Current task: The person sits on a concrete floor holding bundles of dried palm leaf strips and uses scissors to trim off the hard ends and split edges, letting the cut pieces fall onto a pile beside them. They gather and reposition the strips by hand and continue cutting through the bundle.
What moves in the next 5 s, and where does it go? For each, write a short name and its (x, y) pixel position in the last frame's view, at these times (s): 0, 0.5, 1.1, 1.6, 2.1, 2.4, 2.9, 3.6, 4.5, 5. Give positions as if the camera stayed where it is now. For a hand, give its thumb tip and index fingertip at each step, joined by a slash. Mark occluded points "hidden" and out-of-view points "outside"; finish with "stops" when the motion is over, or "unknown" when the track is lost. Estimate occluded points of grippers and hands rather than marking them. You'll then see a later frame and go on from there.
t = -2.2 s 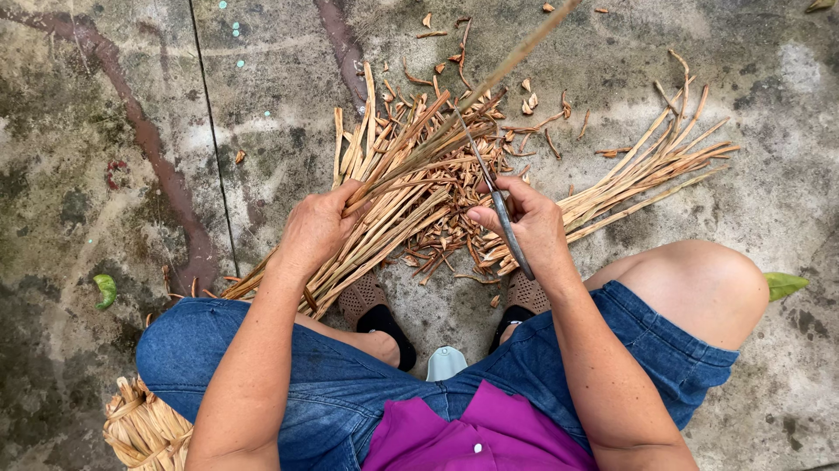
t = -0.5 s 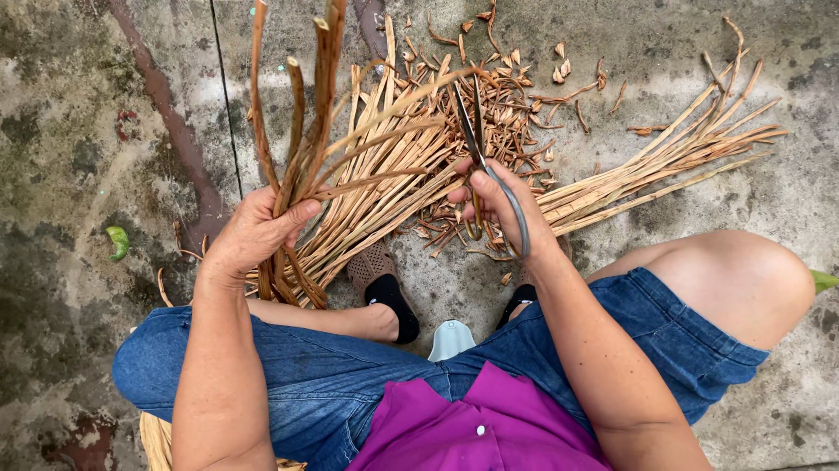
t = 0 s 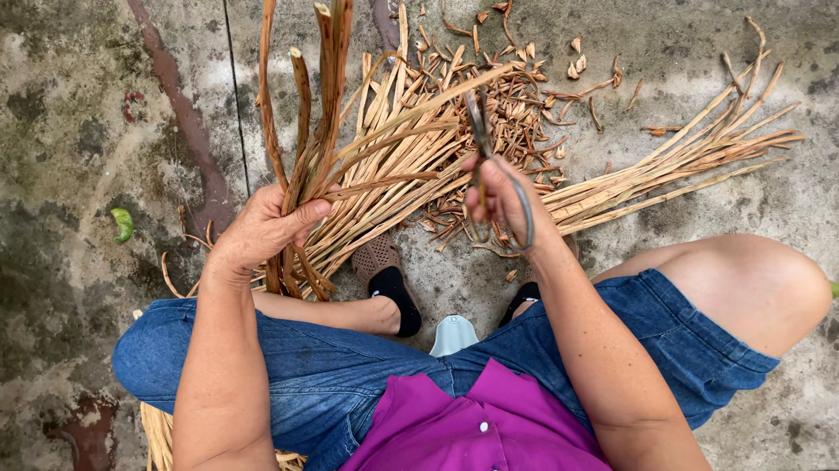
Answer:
large metal scissors: (486, 160) (515, 177) (500, 185) (642, 170) outside outside outside (827, 275) (583, 119) (591, 86)
bunch of dried palm leaf strips: (304, 177) (348, 202) (455, 191) (553, 189) (634, 178) (624, 187) (630, 187) (630, 187) hidden hidden
bunch of dried palm leaf strips: hidden hidden hidden hidden hidden hidden hidden (377, 198) (348, 94) (418, 136)
left hand: (325, 209)/(334, 199) (377, 217)/(358, 231) (502, 157)/(494, 151) (523, 266)/(518, 206) (614, 208)/(618, 174) (558, 236)/(558, 216) (381, 360)/(392, 303) (414, 214)/(405, 184) (386, 97)/(380, 79) (447, 152)/(453, 139)
right hand: (483, 164)/(465, 171) (482, 156)/(478, 159) (443, 198)/(474, 159) (607, 139)/(618, 135) outside outside outside outside (552, 133)/(561, 113) (528, 113)/(556, 82)

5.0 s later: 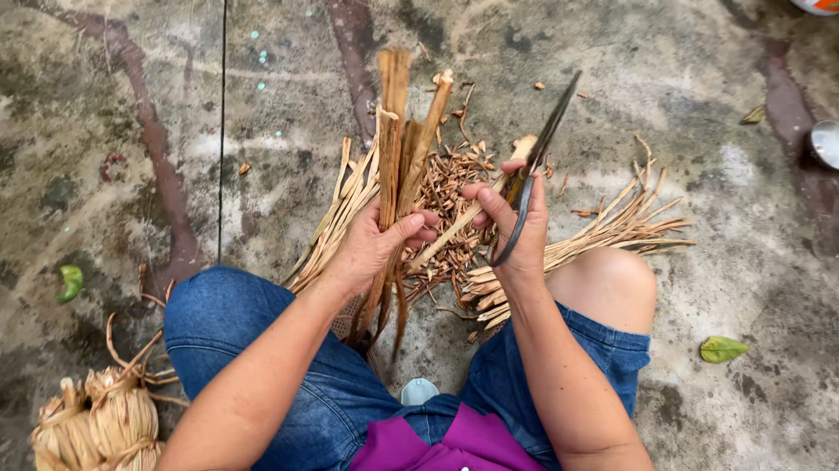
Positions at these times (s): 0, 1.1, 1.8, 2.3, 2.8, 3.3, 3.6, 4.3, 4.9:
large metal scissors: (530, 170) (508, 186) (500, 204) (497, 208) (517, 185) (547, 163) (542, 166) (471, 206) (462, 204)
bunch of dried palm leaf strips: (393, 203) (426, 193) (380, 188) (383, 191) (385, 193) (438, 226) (425, 220) (407, 193) (413, 195)
left hand: (419, 216)/(423, 207) (449, 221)/(453, 205) (403, 213)/(406, 201) (403, 219)/(405, 207) (405, 217)/(409, 208) (450, 252)/(454, 234) (439, 222)/(440, 230) (431, 204)/(431, 195) (433, 205)/(435, 199)
right hand: (484, 188)/(504, 167) (477, 200)/(492, 164) (478, 232)/(479, 180) (477, 236)/(475, 202) (489, 205)/(494, 180) (495, 185)/(517, 153) (495, 192)/(510, 157) (440, 222)/(460, 183) (435, 218)/(445, 192)

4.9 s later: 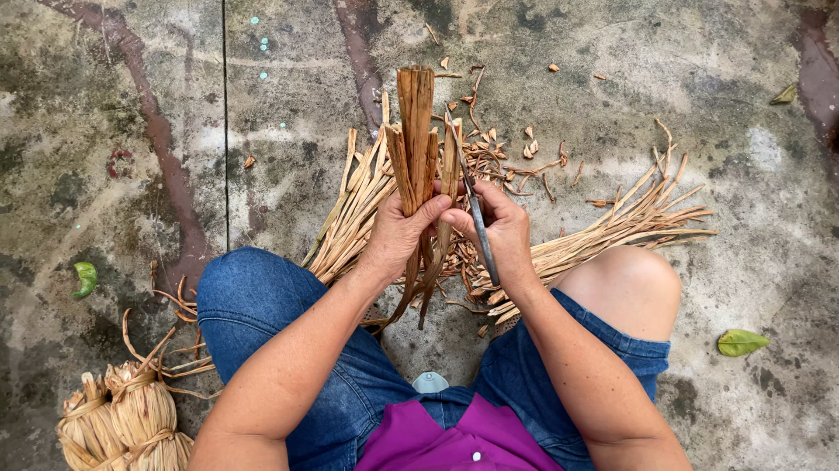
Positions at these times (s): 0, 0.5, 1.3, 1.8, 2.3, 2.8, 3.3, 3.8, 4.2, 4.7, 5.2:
large metal scissors: (472, 199) (513, 184) (519, 174) (530, 173) (534, 170) (538, 173) (535, 175) (534, 178) (536, 175) (500, 187) (463, 203)
bunch of dried palm leaf strips: (421, 190) (423, 198) (434, 203) (436, 204) (420, 206) (436, 208) (420, 210) (429, 210) (426, 210) (412, 204) (410, 199)
left hand: (441, 200)/(444, 193) (442, 203)/(448, 188) (450, 211)/(455, 208) (453, 219)/(458, 212) (438, 201)/(441, 202) (456, 224)/(450, 206) (451, 222)/(450, 212) (451, 222)/(459, 213) (452, 225)/(449, 208) (436, 205)/(437, 196) (430, 196)/(430, 189)
right hand: (443, 215)/(455, 187) (465, 203)/(483, 177) (473, 195)/(497, 165) (481, 194)/(498, 160) (483, 197)/(501, 159) (482, 197)/(504, 157) (478, 201)/(501, 160) (478, 202)/(501, 163) (481, 197)/(503, 159) (458, 205)/(480, 165) (429, 228)/(457, 181)

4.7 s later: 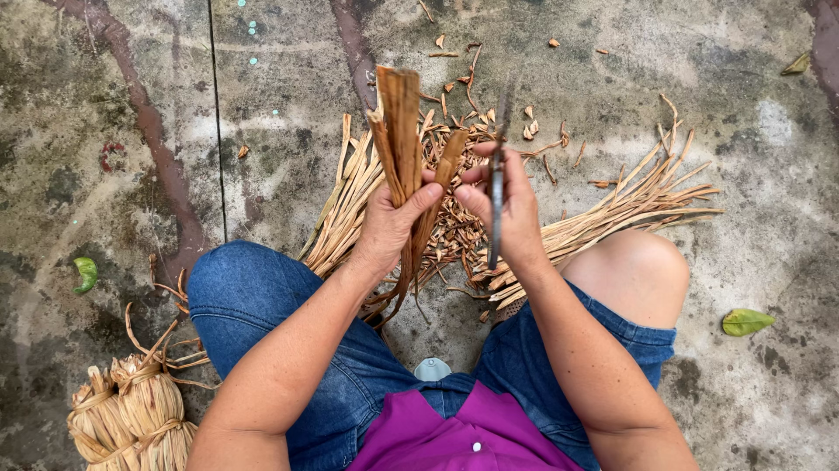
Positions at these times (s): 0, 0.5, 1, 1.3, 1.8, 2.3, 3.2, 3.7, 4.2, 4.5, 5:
large metal scissors: (498, 170) (461, 188) (460, 189) (503, 164) (527, 154) (530, 152) (530, 152) (486, 185) (457, 189) (458, 186) (498, 175)
bunch of dried palm leaf strips: (409, 190) (407, 185) (408, 183) (419, 193) (448, 203) (423, 203) (431, 202) (413, 196) stops
left hand: (434, 191)/(435, 181) (427, 182)/(427, 174) (427, 181)/(431, 174) (435, 190)/(441, 184) (473, 220)/(466, 186) (439, 189)/(443, 195) (457, 208)/(462, 192) (432, 184)/(438, 182) (428, 181)/(433, 175) (433, 184)/(438, 185) (433, 180)/(445, 183)
right hand: (455, 189)/(477, 148) (427, 215)/(455, 165) (433, 205)/(443, 183) (463, 183)/(478, 162) (476, 175)/(505, 143) (482, 175)/(498, 152) (476, 182)/(503, 143) (449, 197)/(475, 150) (425, 220)/(454, 168) (435, 207)/(448, 180) (454, 196)/(475, 163)

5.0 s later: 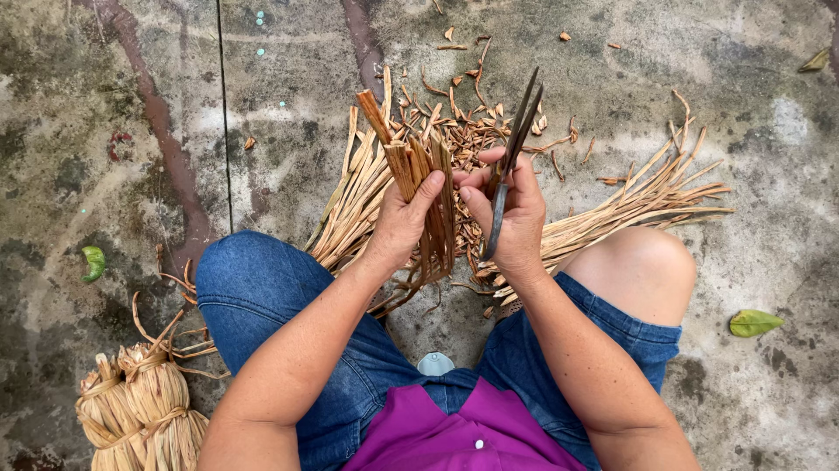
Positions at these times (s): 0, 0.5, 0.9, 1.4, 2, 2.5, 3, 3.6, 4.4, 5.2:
large metal scissors: (506, 170) (483, 179) (523, 155) (512, 163) (467, 186) (501, 169) (518, 168) (526, 155) (468, 188) (483, 178)
bunch of dried palm leaf strips: (422, 190) (445, 198) (419, 199) (421, 197) (415, 192) (418, 192) (451, 204) (437, 208) (423, 199) (421, 195)
left hand: (439, 175)/(452, 178) (464, 206)/(450, 172) (456, 196)/(439, 170) (453, 191)/(448, 175) (436, 181)/(438, 168) (438, 183)/(441, 174) (465, 214)/(453, 173) (449, 187)/(456, 193) (444, 186)/(444, 173) (433, 179)/(439, 165)
right hand: (461, 191)/(482, 157) (448, 198)/(474, 159) (480, 182)/(502, 147) (468, 187)/(488, 153) (436, 215)/(458, 169) (458, 188)/(477, 161) (466, 189)/(498, 153) (481, 180)/(497, 148) (437, 212)/(460, 169) (448, 198)/(462, 175)

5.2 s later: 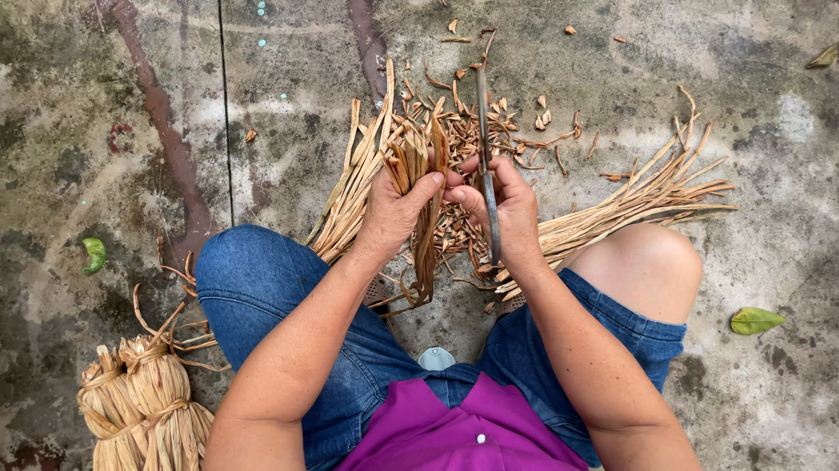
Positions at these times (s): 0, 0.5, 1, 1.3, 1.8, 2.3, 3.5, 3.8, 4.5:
large metal scissors: (486, 173) (454, 179) (557, 152) (567, 175) (472, 251) (429, 285) (494, 197) (491, 200) (502, 197)
bunch of dried palm leaf strips: (423, 190) (428, 186) (524, 147) (480, 193) (385, 171) (369, 163) (398, 187) stops
left hand: (436, 174)/(442, 159) (449, 170)/(449, 144) (446, 189)/(459, 208) (401, 153)/(456, 159) (352, 94)/(366, 57) (364, 85)/(387, 69) (420, 202)/(433, 183) (416, 201)/(427, 183) (413, 205)/(425, 189)
right hand: (451, 193)/(465, 170) (423, 215)/(434, 171) (499, 160)/(530, 123) (490, 213)/(523, 162) (452, 268)/(441, 241) (421, 303)/(404, 265) (476, 229)/(491, 180) (472, 233)/(481, 197) (480, 228)/(496, 188)

